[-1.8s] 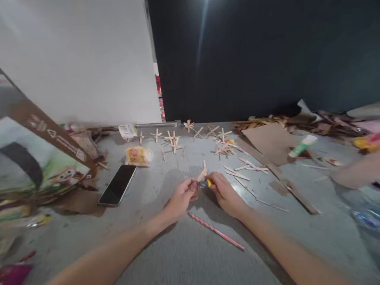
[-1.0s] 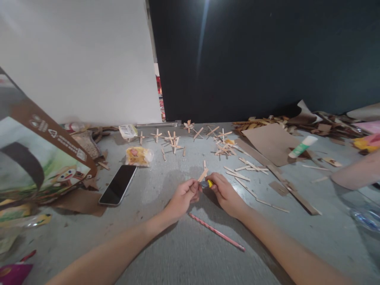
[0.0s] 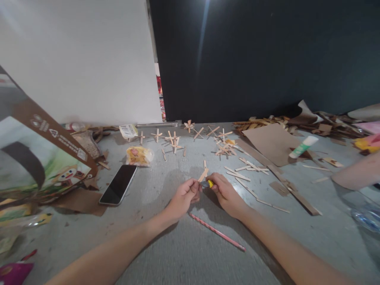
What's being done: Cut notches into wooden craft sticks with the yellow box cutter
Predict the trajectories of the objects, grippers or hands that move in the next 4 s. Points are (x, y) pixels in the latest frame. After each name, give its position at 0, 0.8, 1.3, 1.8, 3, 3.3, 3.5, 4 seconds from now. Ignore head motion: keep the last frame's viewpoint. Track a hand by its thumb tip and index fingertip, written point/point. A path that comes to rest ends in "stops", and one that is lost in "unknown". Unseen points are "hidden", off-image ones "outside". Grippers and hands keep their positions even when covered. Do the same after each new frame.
wooden craft stick: (202, 177) (202, 178) (199, 179) (200, 184) stops
left hand: (199, 181)/(200, 192) (199, 183)/(200, 195) (203, 186)/(199, 194) (203, 197)/(198, 199) (200, 199)/(198, 199) (201, 199)/(199, 201) (202, 196)/(198, 198) (201, 196)/(196, 198)

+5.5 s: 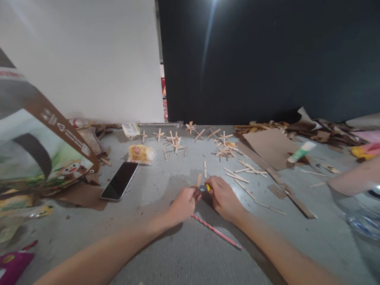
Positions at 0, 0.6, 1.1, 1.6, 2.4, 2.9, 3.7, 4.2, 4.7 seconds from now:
wooden craft stick: (198, 184) (200, 181) (203, 182) (204, 181) (199, 178) (196, 174) (200, 181) (203, 187) (199, 176)
yellow box cutter: (208, 188) (209, 186) (212, 187) (214, 188) (216, 189) (212, 191) (217, 195) (216, 195) (211, 187)
left hand: (199, 196)/(199, 199) (202, 192)/(198, 198) (203, 192)/(197, 199) (205, 187)/(199, 199) (202, 184)/(200, 194) (200, 179)/(195, 186) (194, 175)/(198, 193) (210, 189)/(204, 197) (200, 178)/(199, 187)
right hand: (210, 189)/(204, 190) (209, 186)/(204, 188) (215, 189)/(206, 188) (217, 187)/(208, 189) (206, 186)/(204, 184) (201, 191)/(202, 190) (212, 186)/(206, 187) (213, 187)/(203, 185) (209, 187)/(202, 186)

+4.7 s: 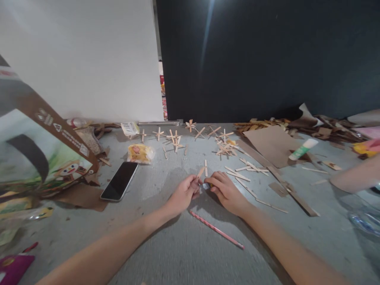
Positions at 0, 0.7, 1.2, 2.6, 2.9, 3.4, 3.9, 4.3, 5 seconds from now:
wooden craft stick: (199, 175) (204, 178) stops
left hand: (201, 177)/(200, 186) (204, 182)/(203, 192) (205, 183)/(203, 192) (206, 185)/(202, 195) (208, 185)/(200, 195) (209, 185)/(202, 196) (206, 185)/(200, 196) stops

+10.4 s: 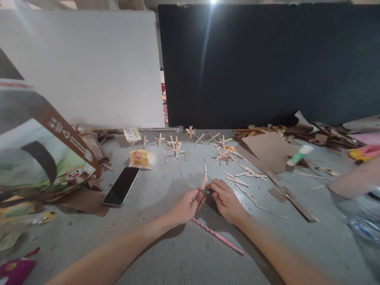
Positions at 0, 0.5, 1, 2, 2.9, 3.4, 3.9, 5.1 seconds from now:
yellow box cutter: (211, 192) (211, 191) (212, 194) (211, 193) (212, 191) (212, 191) (211, 190) (222, 188)
right hand: (211, 191)/(206, 195) (211, 191)/(206, 195) (211, 193)/(205, 196) (211, 192)/(206, 196) (210, 191)/(206, 194) (210, 191)/(205, 194) (210, 191)/(205, 194) (215, 185)/(211, 182)

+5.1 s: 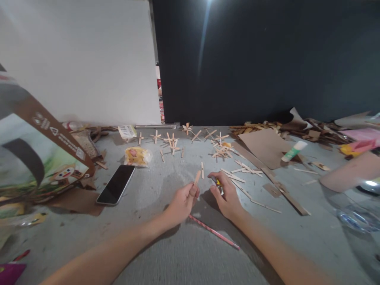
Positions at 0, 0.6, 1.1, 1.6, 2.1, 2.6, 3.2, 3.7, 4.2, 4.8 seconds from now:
yellow box cutter: (218, 185) (217, 187) (215, 187) (222, 186) (210, 185) (206, 186) stops
left hand: (197, 184)/(196, 198) (200, 188)/(200, 201) (201, 187)/(198, 200) (197, 183)/(197, 194) (197, 183)/(197, 193) (197, 183)/(195, 195) (198, 184)/(194, 195) (194, 181)/(198, 189) (194, 180)/(196, 190) (195, 183)/(196, 194)
right hand: (211, 183)/(207, 179) (199, 187)/(200, 190) (199, 185)/(203, 192) (209, 177)/(210, 184) (206, 188)/(200, 185) (204, 188)/(198, 186) (205, 185)/(199, 186) (205, 185)/(197, 180) (206, 187)/(198, 183) (205, 188)/(196, 179)

